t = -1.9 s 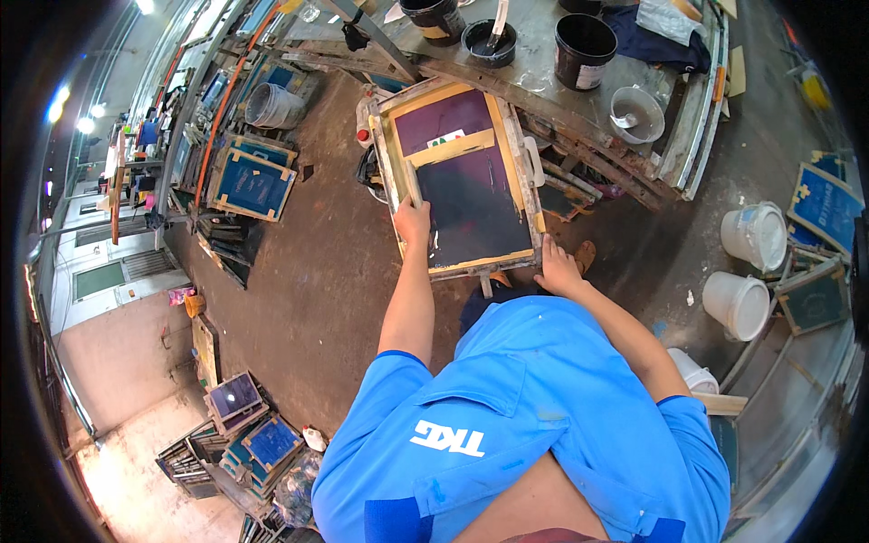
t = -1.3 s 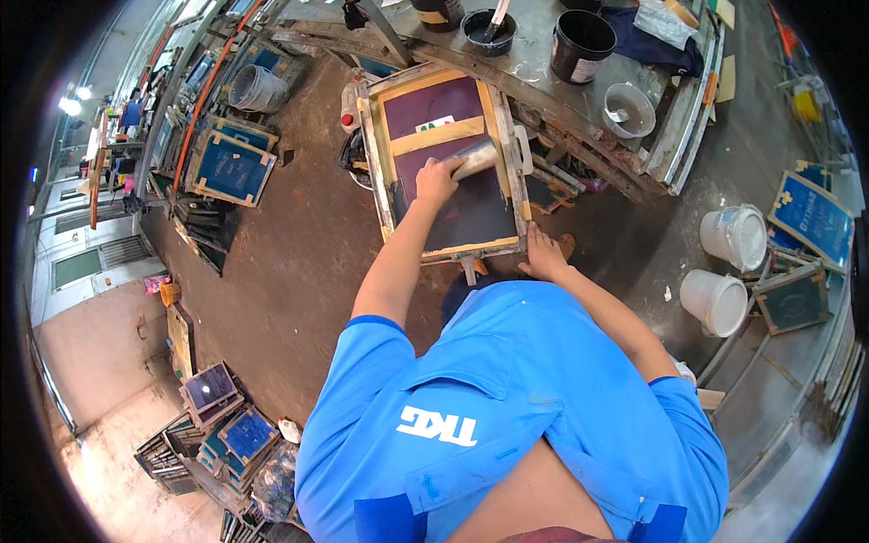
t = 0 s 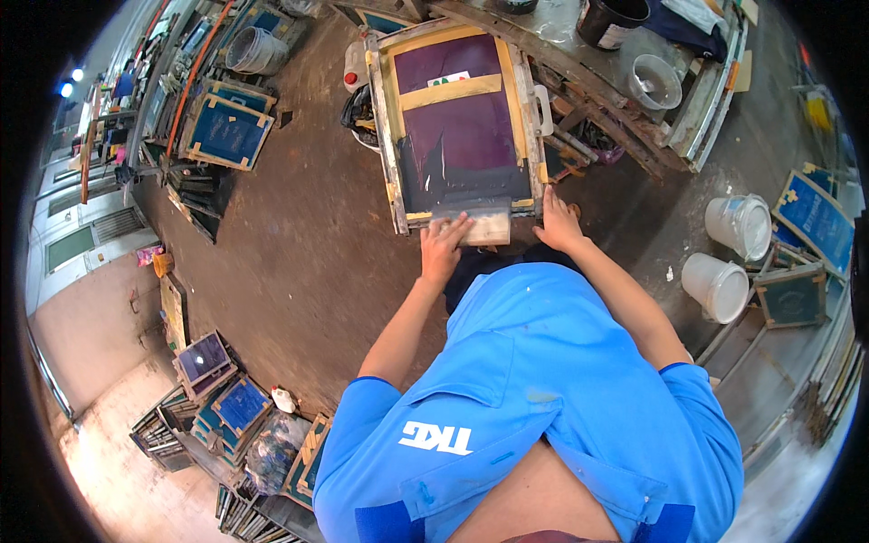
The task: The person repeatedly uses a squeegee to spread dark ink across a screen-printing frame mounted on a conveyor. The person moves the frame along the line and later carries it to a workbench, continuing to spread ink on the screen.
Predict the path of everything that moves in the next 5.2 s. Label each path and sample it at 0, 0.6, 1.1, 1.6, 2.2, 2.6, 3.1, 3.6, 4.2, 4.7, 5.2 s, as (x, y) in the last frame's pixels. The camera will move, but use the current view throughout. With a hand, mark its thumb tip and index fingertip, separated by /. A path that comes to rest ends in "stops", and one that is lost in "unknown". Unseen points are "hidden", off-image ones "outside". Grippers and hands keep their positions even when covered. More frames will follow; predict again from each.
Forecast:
wooden-handled squeegee: (472, 224) (451, 130) (465, 208) (460, 209) (431, 122) (442, 178) (415, 157) (474, 217) (420, 193) (462, 228) (403, 161)
left hand: (453, 241)/(471, 215) (427, 148)/(437, 127) (450, 225)/(463, 203) (440, 224)/(455, 201) (414, 147)/(421, 123) (424, 203)/(424, 178) (425, 182)/(413, 167) (459, 234)/(473, 211) (423, 203)/(415, 198) (463, 230)/(459, 232) (408, 172)/(402, 166)

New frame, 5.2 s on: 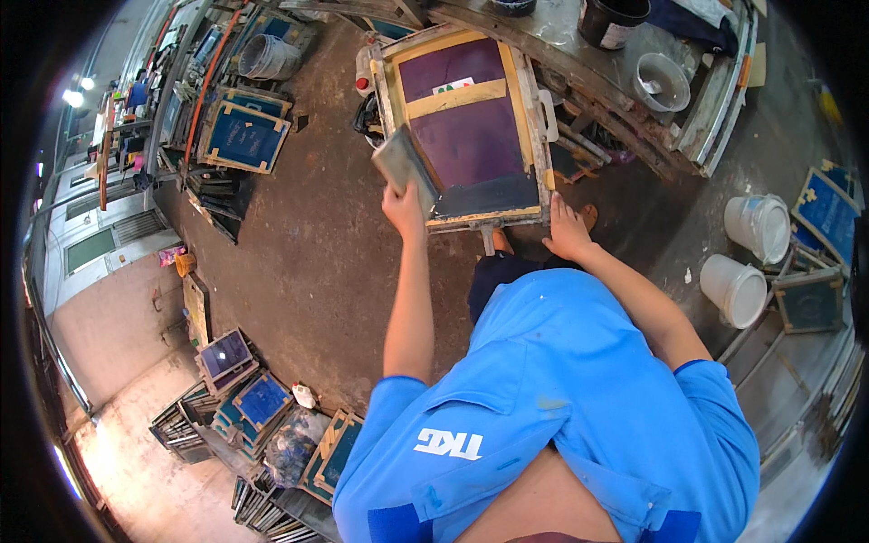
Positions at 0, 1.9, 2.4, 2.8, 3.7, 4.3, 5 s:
wooden-handled squeegee: (406, 170) (454, 193) (415, 158) (500, 171) (483, 213) (442, 199) (404, 215)
left hand: (412, 181)/(406, 175) (440, 215)/(442, 189) (428, 179)/(416, 170) (490, 199)/(493, 171) (478, 229)/(490, 210) (452, 220)/(444, 210) (407, 224)/(401, 218)

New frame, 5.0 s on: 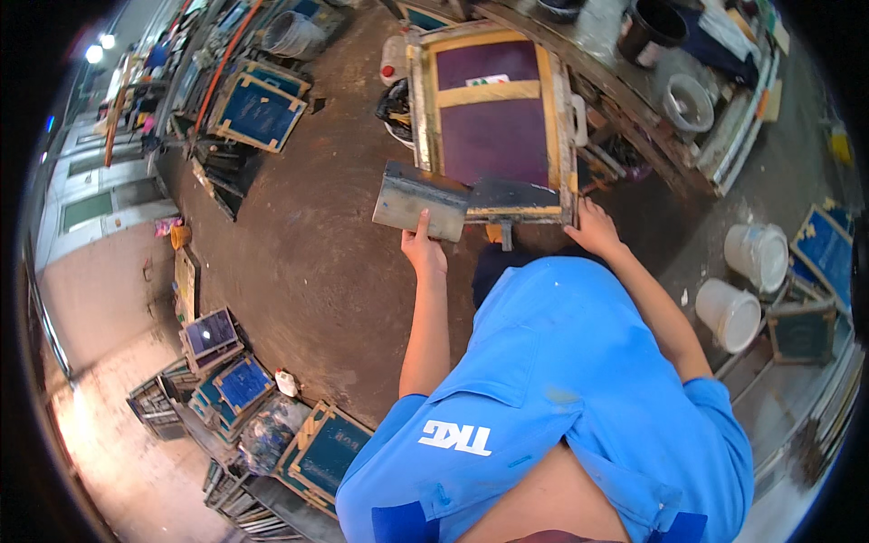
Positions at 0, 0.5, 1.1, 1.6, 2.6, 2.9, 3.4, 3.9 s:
wooden-handled squeegee: (422, 202) (468, 154) (756, 231) (787, 162) (454, 131) (377, 177) (459, 100) (469, 125)
small black ink cup: (558, 8) (558, 8) (556, 4) (540, 17) (462, 222) (466, 236) (371, 268) (366, 262)
flat ink stirring stick: hidden outside outside outside (448, 216) (421, 226) (326, 277) (319, 269)
left hand: (425, 211)/(418, 206) (476, 161)/(467, 153) (563, 36)/(517, 11) (547, 38)/(521, 19) (471, 242)/(444, 200) (474, 263)/(454, 214) (394, 287)/(366, 265) (388, 280)/(359, 260)
right hand: (566, 229)/(580, 194) (511, 188)/(496, 157) (759, 254)/(775, 249) (791, 201)/(792, 183) (487, 173)/(493, 157) (422, 199)/(421, 182) (482, 103)/(466, 85) (473, 132)/(460, 121)

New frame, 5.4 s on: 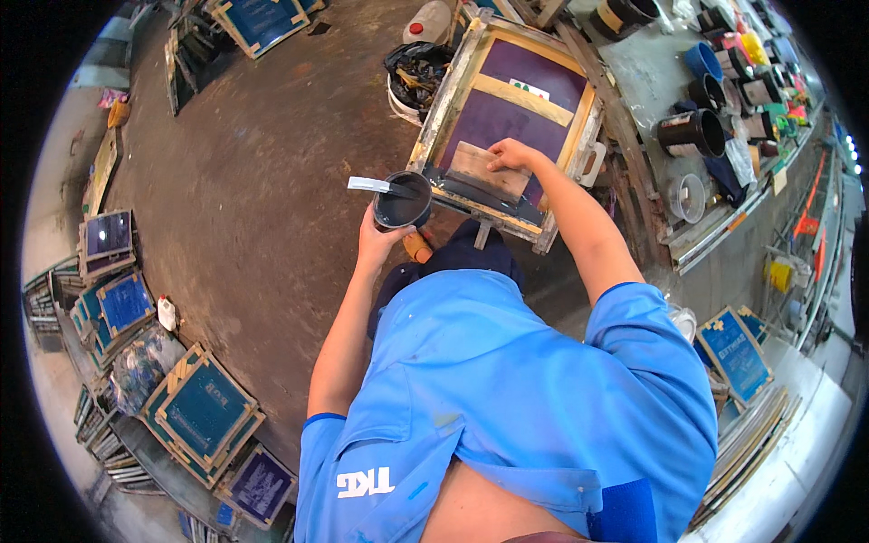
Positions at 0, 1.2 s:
wooden-handled squeegee: (486, 176) (649, 163)
small black ink cup: (403, 202) (540, 116)
flat ink stirring stick: (373, 186) (528, 61)
left hand: (414, 229)/(388, 195) (556, 159)/(522, 93)
right hand: (488, 170)/(487, 160) (639, 204)/(685, 197)

